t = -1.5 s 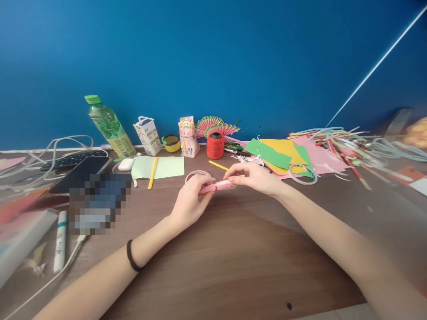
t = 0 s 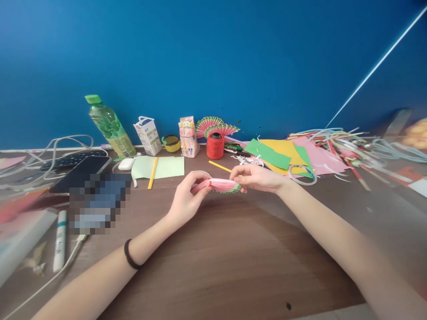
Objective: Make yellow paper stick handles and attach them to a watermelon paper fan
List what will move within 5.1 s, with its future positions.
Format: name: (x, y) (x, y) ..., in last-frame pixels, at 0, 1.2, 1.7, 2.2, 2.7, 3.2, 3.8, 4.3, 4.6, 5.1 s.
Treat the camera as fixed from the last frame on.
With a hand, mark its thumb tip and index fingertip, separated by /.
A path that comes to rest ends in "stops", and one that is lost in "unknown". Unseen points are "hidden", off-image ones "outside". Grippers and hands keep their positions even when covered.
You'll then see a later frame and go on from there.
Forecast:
pink and green watermelon paper fan: (225, 187) (213, 192) (213, 193) (214, 194) (214, 194) (214, 194) stops
left hand: (211, 186)/(210, 181) (218, 194)/(217, 192) (218, 195)/(219, 193) (220, 195)/(219, 193) (219, 195)/(219, 192) (220, 195)/(220, 192) stops
right hand: (234, 183)/(232, 184) (221, 191)/(225, 195) (221, 192)/(225, 197) (225, 191)/(228, 197) (225, 191)/(227, 197) (225, 192)/(227, 196) (223, 193)/(228, 197) (223, 195)/(226, 198) (225, 194)/(228, 199) (230, 194)/(232, 199)

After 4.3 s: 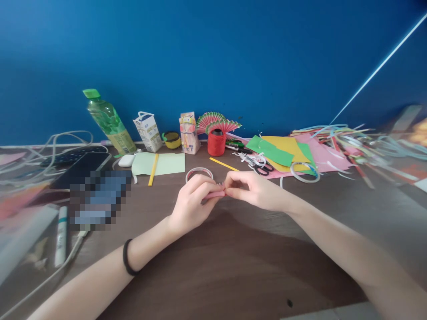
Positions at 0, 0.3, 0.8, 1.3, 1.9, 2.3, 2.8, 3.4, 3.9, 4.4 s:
pink and green watermelon paper fan: (216, 193) (217, 192) (219, 191) (219, 190) (221, 189) (222, 189) (225, 186) stops
right hand: (225, 192)/(228, 195) (226, 191)/(229, 196) (232, 191)/(234, 196) stops

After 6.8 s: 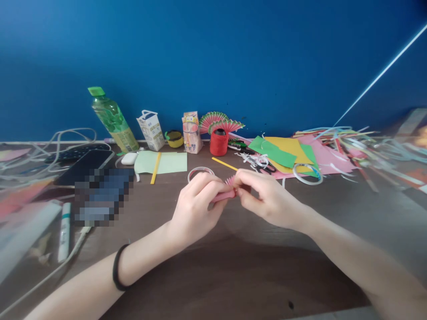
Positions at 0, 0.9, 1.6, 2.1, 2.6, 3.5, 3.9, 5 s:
pink and green watermelon paper fan: (227, 191) (222, 192) (224, 195) (223, 194) (226, 193) (219, 171) (220, 161) (225, 171)
white tape backing strip: hidden (237, 186) (237, 186) (237, 185) (239, 173) (241, 158) (259, 157) hidden
left hand: (227, 195)/(231, 194) (229, 193)/(232, 191) (227, 195)/(233, 194) (229, 196)/(232, 194) (225, 195)/(238, 187) (207, 173)/(210, 170) (205, 171)/(208, 171) (214, 181)/(219, 181)
right hand: (238, 190)/(235, 196) (242, 188)/(247, 194) (244, 186)/(248, 193) (243, 185)/(247, 190) (242, 184)/(245, 190) (254, 159)/(255, 163) (263, 154)/(265, 159) (242, 161)/(242, 159)

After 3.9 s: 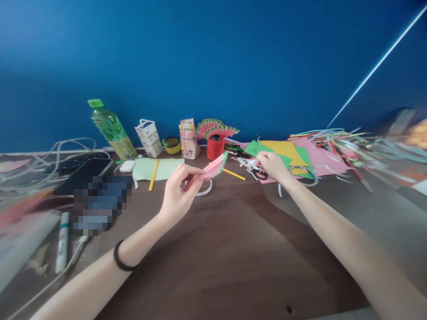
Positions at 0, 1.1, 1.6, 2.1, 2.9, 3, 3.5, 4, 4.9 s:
pink and green watermelon paper fan: (214, 167) (220, 176) (216, 173) (212, 178) (213, 183) (213, 183) (205, 184) (200, 184) (212, 190)
left hand: (201, 178)/(204, 177) (210, 187)/(215, 186) (209, 187)/(214, 185) (208, 187)/(216, 185) (204, 183)/(208, 182) (203, 182)/(207, 182) (197, 174)/(200, 169) (190, 169)/(192, 166) (205, 183)/(203, 178)
right hand: (258, 158)/(260, 164) (236, 166)/(236, 165) (233, 171)/(226, 162) (228, 186)/(213, 171) (231, 176)/(223, 173) (231, 177)/(223, 173) (220, 185)/(217, 181) (222, 183)/(222, 183) (238, 176)/(230, 174)

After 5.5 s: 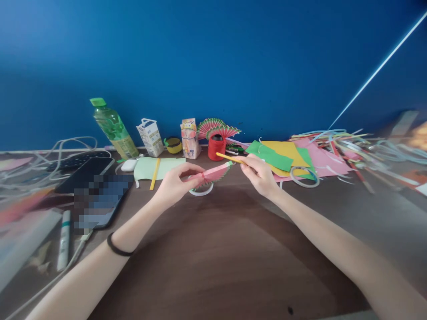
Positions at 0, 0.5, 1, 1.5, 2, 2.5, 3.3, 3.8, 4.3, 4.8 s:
pink and green watermelon paper fan: (213, 175) (209, 178) (207, 179) (209, 179) (210, 179) (213, 179) (205, 182) (205, 183) (202, 183) (199, 181)
yellow paper stick: (232, 159) (230, 170) (229, 174) (229, 174) (229, 174) (226, 175) (221, 176) (222, 178) (219, 179) (214, 180)
left hand: (203, 177)/(204, 174) (201, 179)/(204, 177) (204, 182)/(207, 175) (205, 182)/(208, 175) (205, 183)/(211, 178) (204, 178)/(209, 172) (200, 170)/(204, 165) (203, 172)/(205, 167) (200, 169)/(201, 164) (197, 166)/(198, 161)
right hand: (242, 165)/(231, 159) (238, 169)/(242, 169) (235, 172)/(241, 171) (234, 173)/(240, 172) (234, 173)/(240, 173) (232, 175)/(234, 176) (226, 180)/(223, 178) (223, 187)/(223, 183) (223, 186)/(218, 183) (219, 194)/(209, 178)

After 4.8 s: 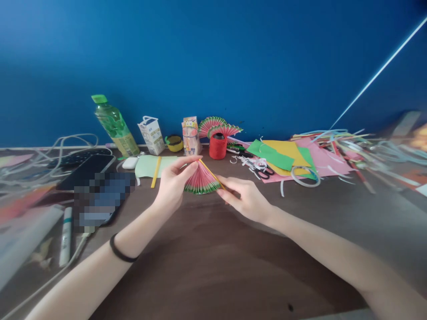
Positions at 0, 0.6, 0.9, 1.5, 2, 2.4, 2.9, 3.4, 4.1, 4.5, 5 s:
pink and green watermelon paper fan: (201, 180) (204, 184) (207, 187) (211, 190) (212, 191) (213, 194) (208, 190) (206, 191) (207, 183) (223, 181) (229, 181)
yellow paper stick: (216, 179) (220, 182) (223, 182) (222, 181) (219, 179) (218, 180) (216, 177) (216, 181) (224, 176) (239, 170) hidden
left hand: (199, 164)/(199, 159) (204, 170)/(205, 165) (207, 173)/(208, 169) (212, 176)/(215, 169) (213, 176)/(214, 172) (216, 178)/(216, 174) (207, 172)/(210, 170) (206, 171)/(205, 171) (198, 165)/(199, 165) (162, 169)/(165, 163) (174, 171)/(178, 168)
right hand: (220, 192)/(211, 177) (223, 189)/(216, 181) (221, 190)/(218, 180) (229, 185)/(222, 179) (226, 186)/(220, 179) (227, 189)/(223, 187) (219, 191)/(219, 179) (222, 191)/(220, 190) (225, 181)/(223, 180) (239, 170)/(233, 169) (248, 171)/(239, 173)

